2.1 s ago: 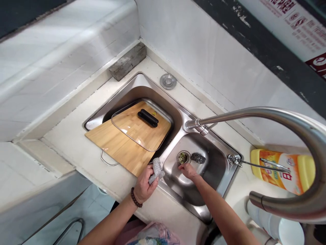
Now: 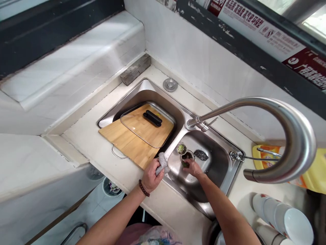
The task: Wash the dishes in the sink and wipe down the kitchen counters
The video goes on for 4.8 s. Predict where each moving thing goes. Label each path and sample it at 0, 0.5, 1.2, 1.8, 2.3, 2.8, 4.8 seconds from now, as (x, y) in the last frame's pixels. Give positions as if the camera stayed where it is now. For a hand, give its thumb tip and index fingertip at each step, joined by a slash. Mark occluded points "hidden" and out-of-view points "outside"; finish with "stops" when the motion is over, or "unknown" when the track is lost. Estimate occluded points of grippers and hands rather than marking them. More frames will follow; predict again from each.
gray dishcloth: (162, 164) (163, 163) (160, 164) (70, 231) (78, 218) (91, 212) (91, 205)
metal sink strainer basket: (182, 149) (182, 150) (184, 151) (133, 227) (105, 195) hidden (109, 189)
left hand: (163, 169)/(163, 167) (163, 169)/(164, 168) (164, 169)/(163, 169) (57, 239)/(65, 233) (69, 217)/(72, 213) (84, 210)/(82, 208) (86, 203)/(87, 201)
right hand: (186, 166)/(185, 163) (183, 156)/(182, 151) (186, 158)/(184, 159) outside/(132, 241) (102, 192)/(105, 197) unknown

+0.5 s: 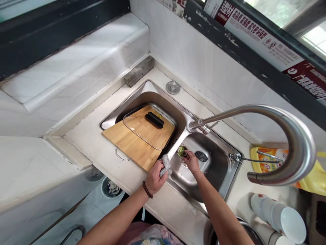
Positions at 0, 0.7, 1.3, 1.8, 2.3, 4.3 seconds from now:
gray dishcloth: (166, 165) (163, 166) (73, 236) (76, 222) (89, 214) (89, 207)
metal sink strainer basket: (182, 152) (184, 153) (139, 229) (104, 196) hidden (108, 190)
left hand: (166, 171)/(167, 170) (167, 171)/(166, 171) (60, 244)/(67, 238) (67, 220)/(69, 216) (81, 213)/(79, 211) (84, 205)/(85, 203)
right hand: (183, 158)/(183, 152) (186, 159)/(184, 160) outside/(138, 243) (101, 194)/(104, 199) unknown

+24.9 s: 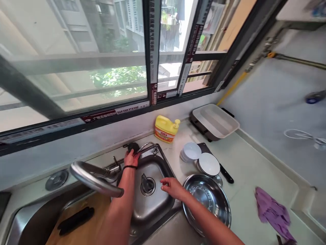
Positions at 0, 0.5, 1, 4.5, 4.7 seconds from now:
large stainless steel bowls: (207, 204) (207, 204) (194, 207) (144, 189) (144, 190)
left hand: (134, 150)/(131, 148) (170, 174)/(169, 173) (177, 204)/(175, 188) (137, 204)/(137, 205) (139, 205)/(138, 204)
right hand: (160, 190)/(158, 184) (228, 195)/(227, 193) (210, 207)/(208, 207) (142, 168)/(143, 161) unknown

